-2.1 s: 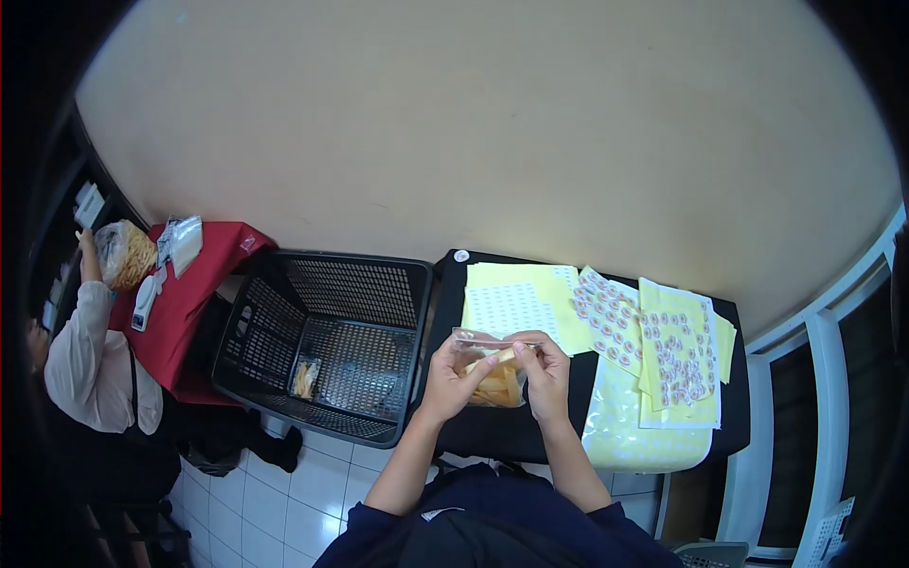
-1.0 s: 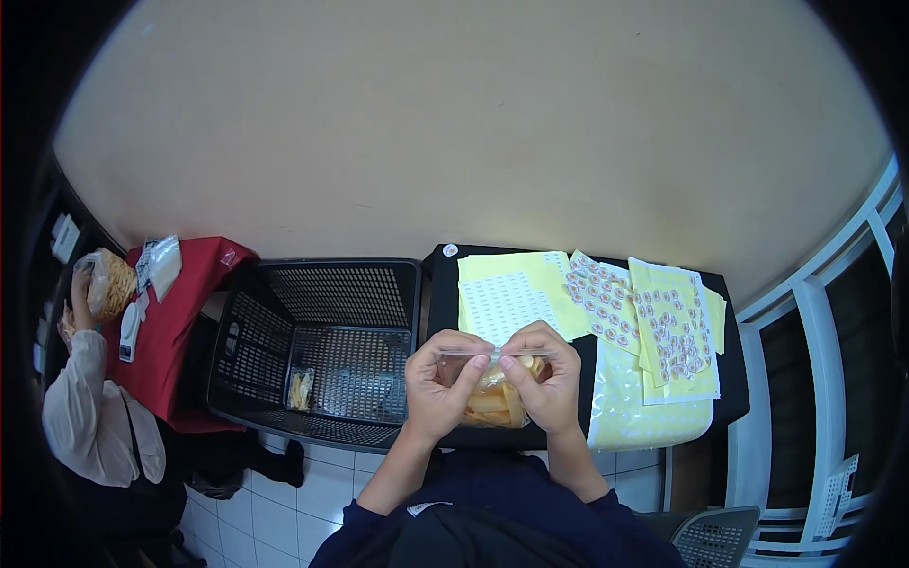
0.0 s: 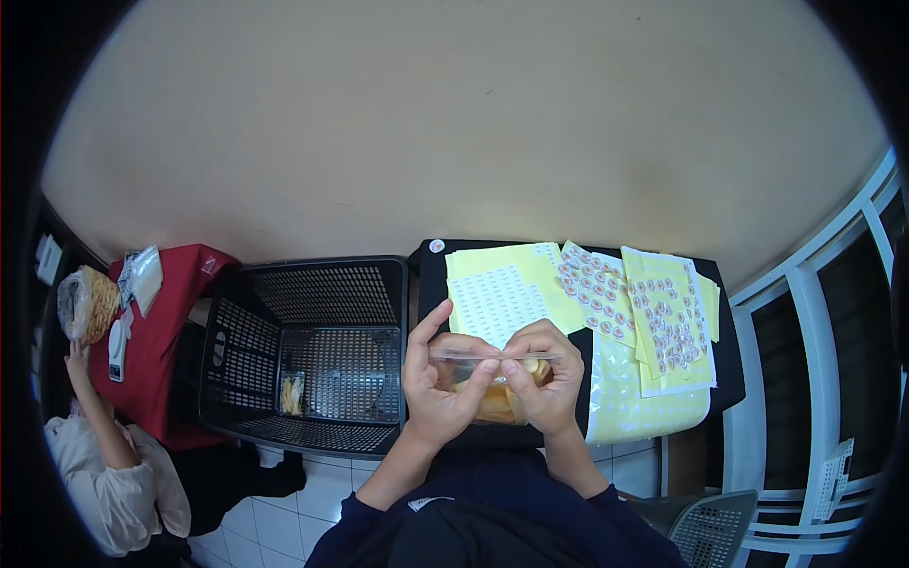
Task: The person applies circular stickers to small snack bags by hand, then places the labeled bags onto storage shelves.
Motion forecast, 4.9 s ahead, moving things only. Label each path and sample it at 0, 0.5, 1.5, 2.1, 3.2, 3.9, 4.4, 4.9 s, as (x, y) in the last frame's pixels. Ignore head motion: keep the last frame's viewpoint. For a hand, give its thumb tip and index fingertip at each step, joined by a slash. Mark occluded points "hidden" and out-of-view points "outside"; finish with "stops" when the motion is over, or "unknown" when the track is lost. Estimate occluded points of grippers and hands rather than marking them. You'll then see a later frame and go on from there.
clear zip bag of yellow snack sticks: (493, 392) (494, 383) (496, 382) (500, 376) (471, 365) (495, 351) (502, 331) (501, 349)
left hand: (493, 361)/(446, 303) (494, 353)/(441, 293) (490, 353)/(423, 298) (498, 346)/(457, 303) (468, 342)/(433, 279) (441, 334)/(380, 282) (474, 328)/(448, 283) (497, 336)/(457, 265)
right hand: (504, 363)/(510, 355) (503, 353)/(507, 347) (498, 349)/(501, 342) (507, 345)/(513, 340) (501, 331)/(497, 326) (546, 311)/(536, 309) (547, 336)/(575, 300) (522, 337)/(525, 338)

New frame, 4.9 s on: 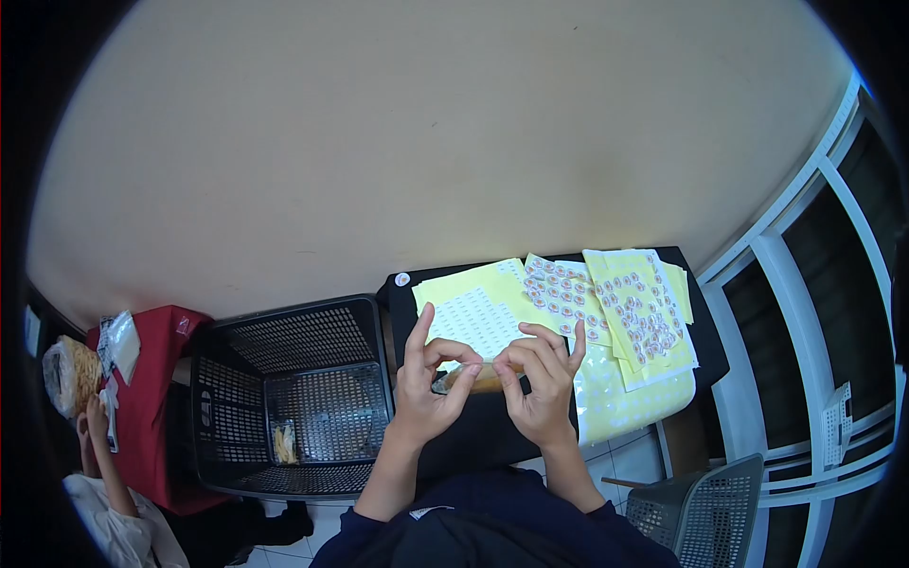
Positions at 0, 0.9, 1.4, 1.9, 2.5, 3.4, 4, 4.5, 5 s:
clear zip bag of yellow snack sticks: (480, 378) (444, 422) (454, 373) (472, 365) (474, 366) (473, 357) (472, 361) (524, 385) (581, 403)
small white label: hidden hidden hidden hidden (502, 307) (464, 335) (456, 349) (502, 374) (575, 373)
left hand: (474, 366)/(425, 305) (429, 413)/(400, 383) (433, 359)/(455, 354) (451, 352)/(470, 347) (453, 351)/(471, 345) (479, 362)/(454, 335) (484, 376)/(453, 341) (498, 373)/(507, 374) (565, 370)/(570, 376)
right hand: (498, 363)/(501, 363) (451, 412)/(454, 408) (503, 312)/(512, 292) (503, 311)/(511, 294) (503, 310)/(508, 299) (473, 339)/(473, 336) (458, 355)/(465, 347) (515, 373)/(533, 378) (617, 387)/(618, 389)

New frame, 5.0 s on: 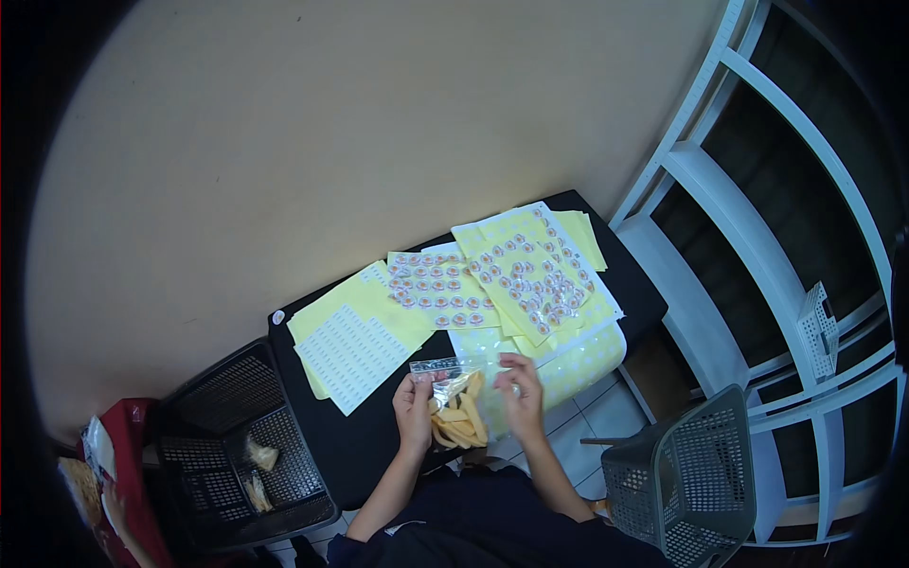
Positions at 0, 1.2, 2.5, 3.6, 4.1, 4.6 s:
clear zip bag of yellow snack sticks: (456, 406) (524, 380) (529, 372) (297, 403) (294, 406) (323, 394)
round pink and white sticker: hidden (567, 312) (584, 307) hidden (309, 423) (345, 405)
small white label: (439, 375) hidden hidden (257, 376) (259, 393) (288, 378)
left hand: (426, 375)/(436, 379) (556, 351)/(546, 314) (560, 331)/(547, 311) (313, 427)/(279, 378) (321, 454)/(279, 393) (355, 448)/(311, 381)
right hand: (494, 379)/(497, 380) (567, 312)/(569, 311) (587, 301)/(583, 304) (334, 389)/(327, 368) (314, 438)/(315, 442) (350, 420)/(351, 422)

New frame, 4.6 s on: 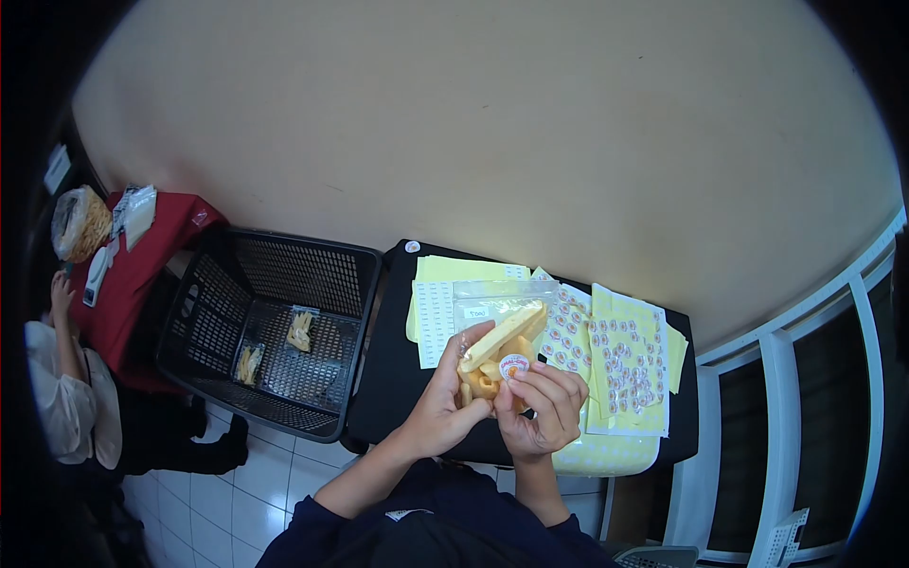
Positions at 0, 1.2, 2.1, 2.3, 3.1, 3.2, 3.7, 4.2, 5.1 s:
clear zip bag of yellow snack sticks: (498, 345) (403, 331) (512, 413) (631, 500) outside hidden hidden hidden hidden
clear zip bag of yellow snack sticks: (300, 329) (300, 329) (300, 329) (300, 329) (300, 329) (300, 329) (300, 329) (299, 327) (317, 299)
round pink and white sticker: (514, 366) (406, 351) (500, 429) (619, 501) hidden hidden hidden hidden hidden
small white label: (474, 311) (372, 291) (500, 367) hidden hidden hidden hidden hidden hidden
left hand: (489, 405)/(491, 328) (399, 345)/(399, 307) (504, 413)/(510, 386) (565, 481)/(570, 437) (529, 545)/(519, 512) (515, 538)/(503, 505) (373, 479)/(378, 456) (296, 337)/(276, 326) (318, 319)/(311, 299)
right hand: (505, 381)/(513, 383) (410, 350)/(470, 318) (496, 443)/(524, 418) (617, 509)/(636, 499) outside outside (508, 460)/(520, 448) (395, 425)/(398, 419) (402, 390)/(400, 383)

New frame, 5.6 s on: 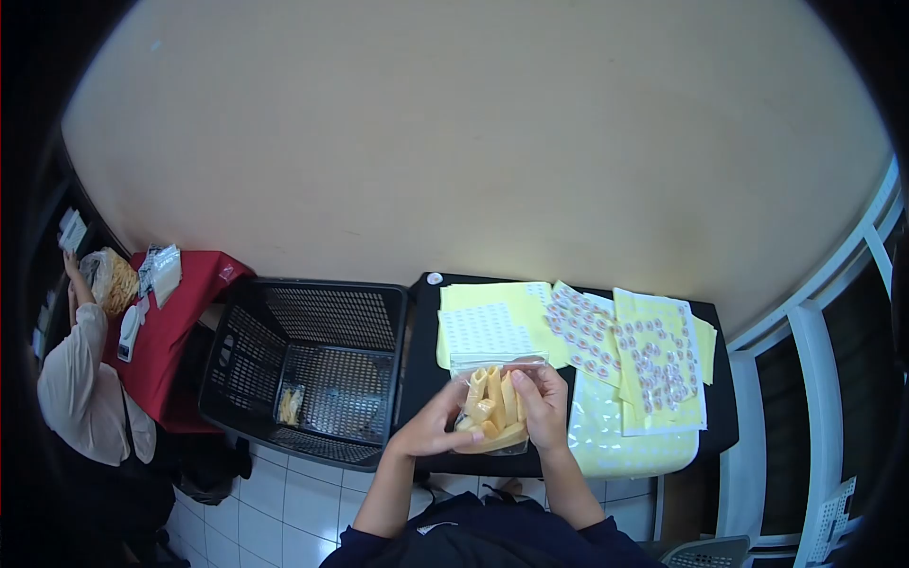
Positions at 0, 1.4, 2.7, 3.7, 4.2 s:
clear zip bag of yellow snack sticks: (493, 405) (535, 427) (523, 379) (521, 394) (455, 440)
left hand: (483, 436)/(484, 373) (533, 404)/(531, 400) (527, 361)/(517, 332) (491, 370)/(473, 331) (449, 432)/(449, 408)
right hand: (515, 375)/(508, 365) (556, 410)/(560, 402) (539, 362)/(544, 359) (558, 368)/(557, 365) (506, 418)/(504, 399)

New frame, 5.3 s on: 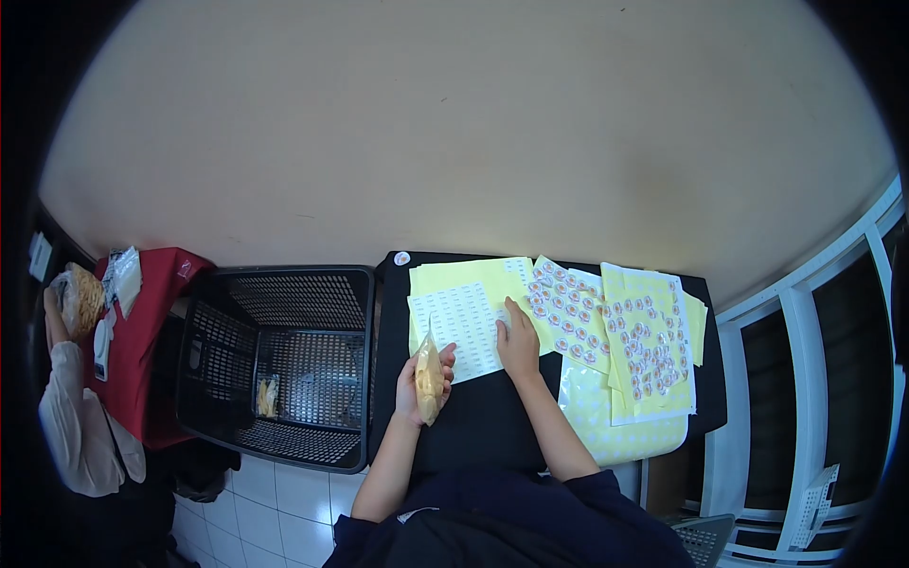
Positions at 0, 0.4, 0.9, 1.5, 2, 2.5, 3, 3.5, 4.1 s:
clear zip bag of yellow snack sticks: (428, 378) (429, 378) (431, 378) (431, 380) (433, 378) (430, 379) (421, 387) (458, 393) (462, 375)
small white label: hidden hidden hidden hidden hidden hidden (502, 317) (517, 307) (449, 352)
left hand: (418, 352)/(452, 345) (420, 352)/(453, 345) (419, 352)/(453, 345) (420, 353)/(453, 347) (421, 353)/(453, 346) (418, 354)/(452, 348) (412, 360)/(453, 359) (432, 364)/(442, 352) (464, 364)/(458, 343)
right hand: (502, 322)/(511, 301) (502, 321)/(511, 300) (502, 320)/(508, 304) (500, 319)/(510, 300) (505, 317)/(509, 307) (502, 318)/(508, 307) (499, 322)/(506, 310) (511, 313)/(512, 312) (456, 356)/(460, 353)

